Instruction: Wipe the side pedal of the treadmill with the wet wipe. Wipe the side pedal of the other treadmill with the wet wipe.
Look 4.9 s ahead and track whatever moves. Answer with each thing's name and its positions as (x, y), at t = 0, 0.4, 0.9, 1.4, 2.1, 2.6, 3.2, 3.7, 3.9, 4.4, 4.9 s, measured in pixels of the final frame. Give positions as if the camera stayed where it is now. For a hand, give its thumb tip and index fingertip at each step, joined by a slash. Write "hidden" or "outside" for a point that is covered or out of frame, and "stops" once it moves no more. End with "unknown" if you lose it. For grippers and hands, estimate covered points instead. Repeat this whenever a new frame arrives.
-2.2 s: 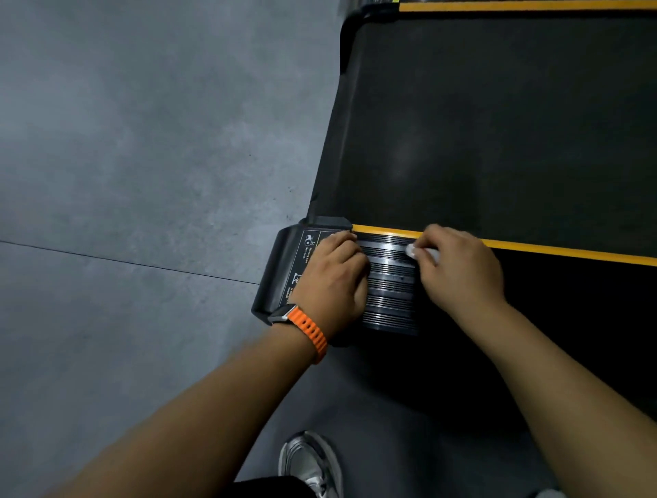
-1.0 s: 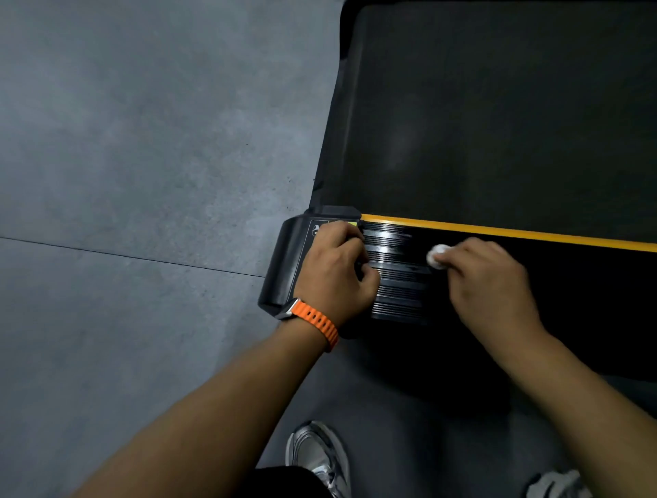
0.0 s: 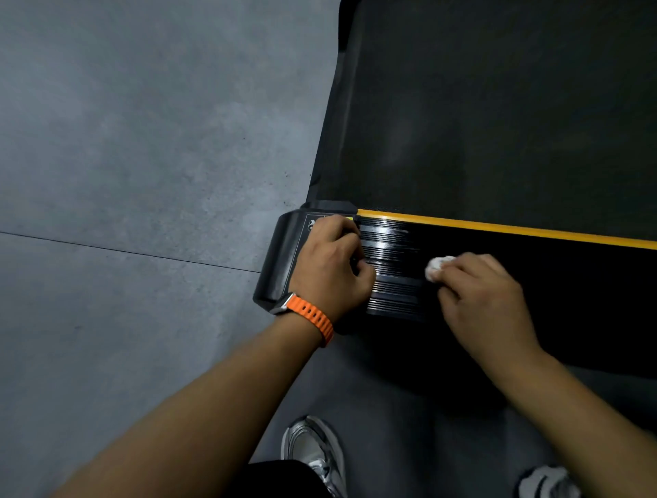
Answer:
white wet wipe: (437, 267) (442, 277) (413, 283) (388, 286) (443, 313) (434, 312) (409, 288) (633, 110) hidden hidden hidden
left hand: (360, 263)/(354, 266) (361, 265)/(357, 266) (344, 282)/(350, 258) (342, 280)/(349, 258) (342, 282)/(349, 258) (343, 282)/(349, 258) (349, 282)/(354, 260) (451, 108)/(438, 85) unknown
right hand: (449, 286)/(433, 274) (450, 296)/(441, 286) (409, 291)/(401, 285) (403, 303)/(387, 294) (450, 329)/(438, 322) (444, 327)/(431, 321) (407, 286)/(407, 283) (619, 13)/outside unknown

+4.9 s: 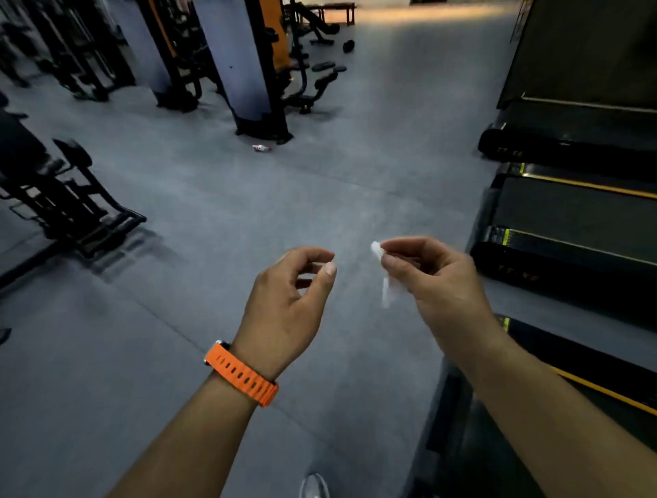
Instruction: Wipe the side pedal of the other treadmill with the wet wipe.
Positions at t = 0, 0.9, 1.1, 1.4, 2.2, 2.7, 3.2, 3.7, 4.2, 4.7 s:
white wet wipe: (386, 271) (469, 56) (514, 50) (622, 51) outside outside (573, 315) (517, 350) (508, 348) (521, 350)
left hand: (325, 259)/(330, 254) (441, 37)/(444, 42) (490, 32)/(495, 33) (618, 28)/(626, 28) outside outside (608, 322)/(603, 330) (536, 348)/(532, 354) stops
right hand: (377, 248)/(380, 244) (469, 46)/(472, 45) (517, 39)/(518, 39) (640, 41)/(641, 40) outside outside (576, 317)/(573, 319) (517, 347)/(516, 350) (505, 342)/(506, 347) (517, 342)/(519, 347)

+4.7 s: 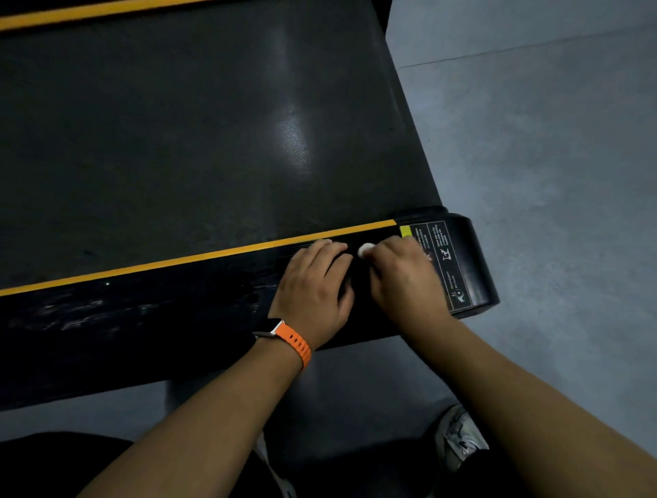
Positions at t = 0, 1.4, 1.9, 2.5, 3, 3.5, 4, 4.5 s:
white wet wipe: (365, 249) (389, 279) (375, 294) (399, 301) (345, 315) (373, 287) (332, 279) (375, 252)
left hand: (343, 278)/(342, 255) (342, 277)/(343, 257) (342, 277)/(344, 258) (342, 277)/(343, 257) (302, 283)/(298, 260) stops
right hand: (380, 266)/(371, 254) (398, 290)/(395, 283) (386, 306)/(385, 300) (400, 313)/(398, 305) (352, 330)/(349, 322) (375, 296)/(374, 288) (340, 294)/(335, 285) (383, 261)/(381, 256)

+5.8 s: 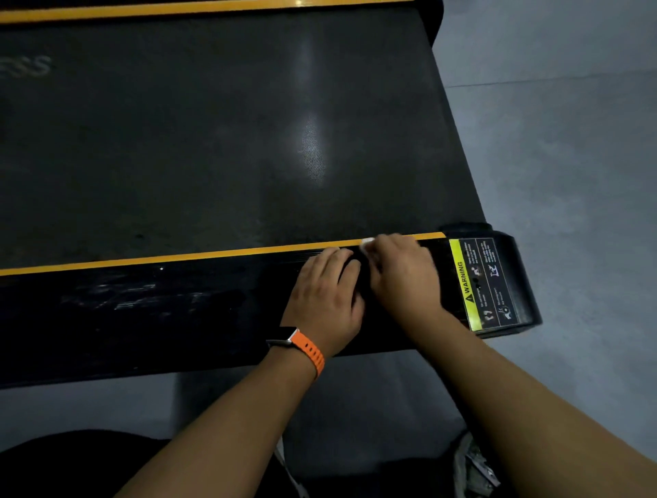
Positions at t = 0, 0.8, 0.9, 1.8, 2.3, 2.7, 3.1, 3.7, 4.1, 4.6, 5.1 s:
white wet wipe: (366, 244) (336, 252) (346, 252) (383, 268) (333, 283) (335, 290) (338, 295) (360, 307) (340, 320) (384, 323) (361, 330)
left hand: (353, 289)/(349, 263) (310, 292)/(310, 269) (310, 294)/(310, 269) (308, 295)/(310, 269) (308, 296)/(310, 271) (308, 295)/(309, 270) (308, 295)/(309, 270) (309, 295)/(310, 270) (308, 295)/(309, 270) (308, 294)/(310, 270) (276, 295)/(275, 272)
right hand: (371, 256)/(376, 257) (345, 270)/(341, 263) (365, 268)/(362, 259) (384, 265)/(387, 268) (346, 292)/(347, 292) (353, 297)/(354, 300) (356, 299)/(360, 302) (357, 319)/(358, 315) (352, 329)/(355, 328) (386, 331)/(392, 333) (357, 332)/(363, 340)

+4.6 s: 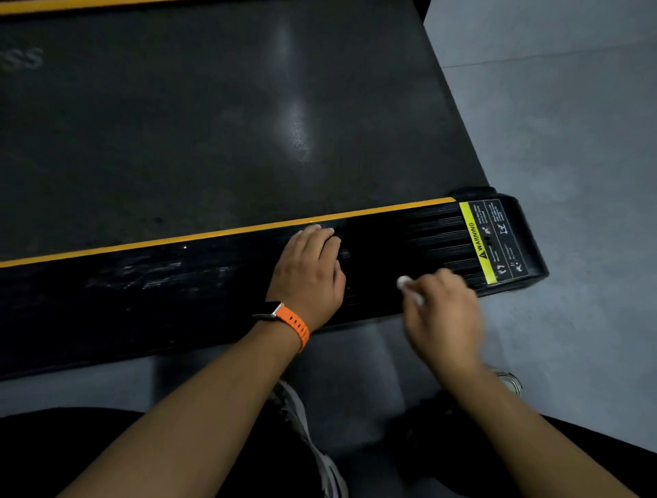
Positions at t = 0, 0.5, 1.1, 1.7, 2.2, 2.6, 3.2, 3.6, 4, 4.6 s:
white wet wipe: (406, 284) (385, 291) (320, 279) (365, 251) (313, 249) (315, 239) (370, 217) (347, 218) (319, 225) (279, 240)
left hand: (331, 263)/(330, 241) (300, 265)/(297, 244) (299, 264)/(296, 243) (299, 264)/(296, 243) (300, 265)/(296, 243) (299, 266)/(295, 243) (300, 266)/(297, 246) (294, 268)/(291, 250) (246, 276)/(246, 253) (245, 278)/(247, 254)
right hand: (408, 291)/(414, 292) (382, 293)/(388, 300) (336, 288)/(340, 290) (359, 256)/(365, 260) (316, 258)/(321, 260) (317, 245)/(323, 249) (377, 221)/(382, 225) (354, 220)/(363, 225) (326, 231)/(329, 230) (291, 253)/(290, 247)

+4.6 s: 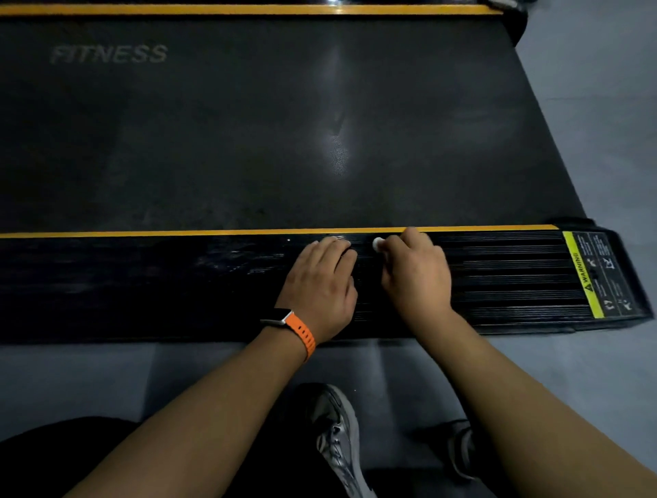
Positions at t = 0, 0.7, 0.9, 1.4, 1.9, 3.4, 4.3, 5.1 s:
white wet wipe: (379, 244) (402, 253) (402, 258) (423, 267) (378, 279) (382, 305) (333, 308) (341, 291)
left hand: (347, 277)/(346, 253) (347, 277)/(347, 255) (347, 276)/(346, 255) (346, 276)/(346, 254) (347, 277)/(346, 255) (346, 276)/(346, 254) (314, 273)/(315, 252) (309, 271)/(311, 250)
right hand: (389, 259)/(389, 253) (404, 272)/(403, 265) (418, 270)/(423, 269) (429, 270)/(434, 274) (391, 288)/(395, 289) (388, 318)/(387, 314) (344, 321)/(344, 318) (352, 302)/(353, 300)

